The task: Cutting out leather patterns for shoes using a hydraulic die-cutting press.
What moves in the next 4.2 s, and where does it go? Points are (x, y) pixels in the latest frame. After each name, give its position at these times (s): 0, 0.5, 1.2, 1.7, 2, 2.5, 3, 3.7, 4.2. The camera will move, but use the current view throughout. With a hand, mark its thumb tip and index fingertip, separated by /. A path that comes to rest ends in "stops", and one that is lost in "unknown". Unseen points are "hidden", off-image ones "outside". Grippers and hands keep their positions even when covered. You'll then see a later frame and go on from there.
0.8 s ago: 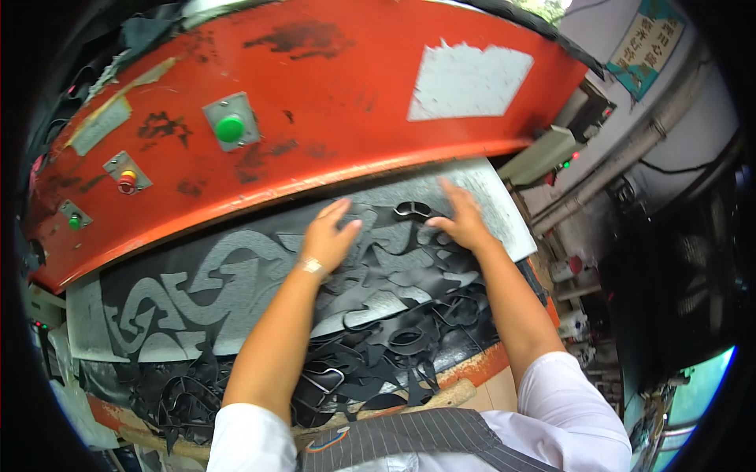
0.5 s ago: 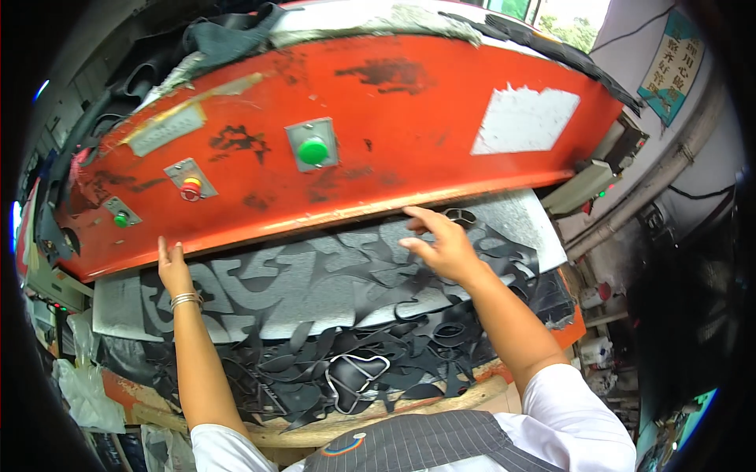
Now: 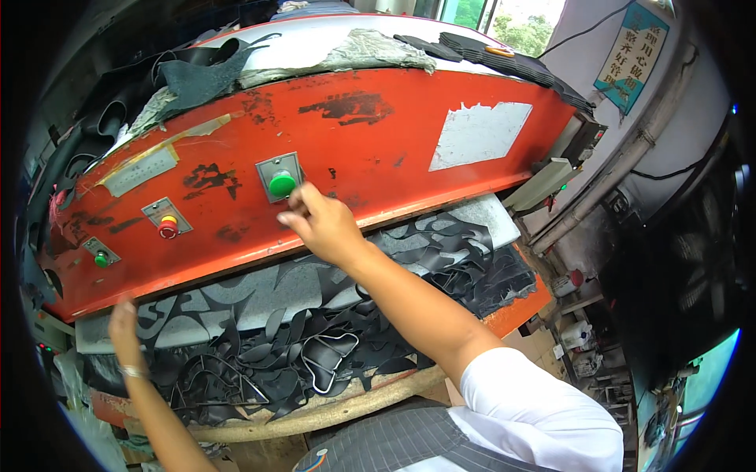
black leather sheet: (301, 283) (301, 283) (252, 270) (227, 272) (253, 261) (240, 259) (248, 263) (255, 264) (243, 271)
left hand: (129, 308)/(129, 296) (353, 423)/(348, 421) (361, 423)/(356, 424) (159, 328)/(161, 330) (138, 307)/(133, 311) (140, 309)/(136, 316) (150, 325)/(145, 331) (188, 309)/(175, 298) (217, 384)/(211, 366)
right hand: (283, 216)/(297, 203) (401, 290)/(405, 283) (408, 188)/(420, 192) (409, 362)/(422, 341) (365, 370)/(374, 343) (361, 209)/(368, 198) (399, 215)/(394, 207) (343, 275)/(341, 246) (412, 315)/(413, 305)

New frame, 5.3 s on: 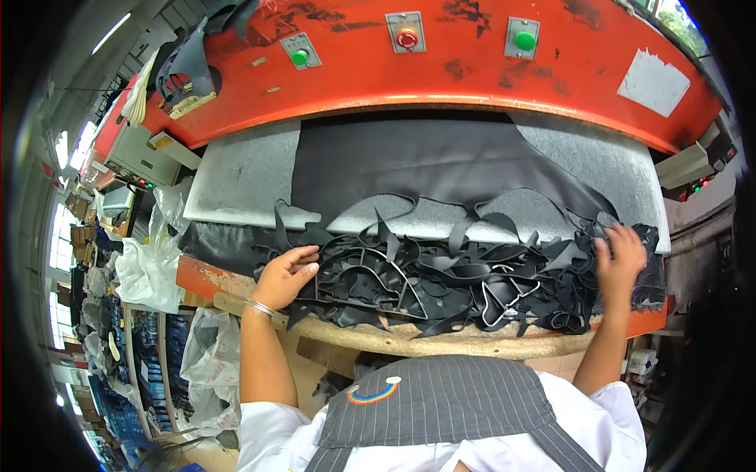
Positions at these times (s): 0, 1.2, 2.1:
large fan-shaped metal cutting die: (364, 280) (414, 265) (324, 174)
left hand: (315, 267)/(316, 249) (359, 267)/(373, 241) (296, 223)/(296, 201)
right hand: (602, 242)/(610, 232) (372, 303)/(413, 282) (350, 210)/(337, 185)

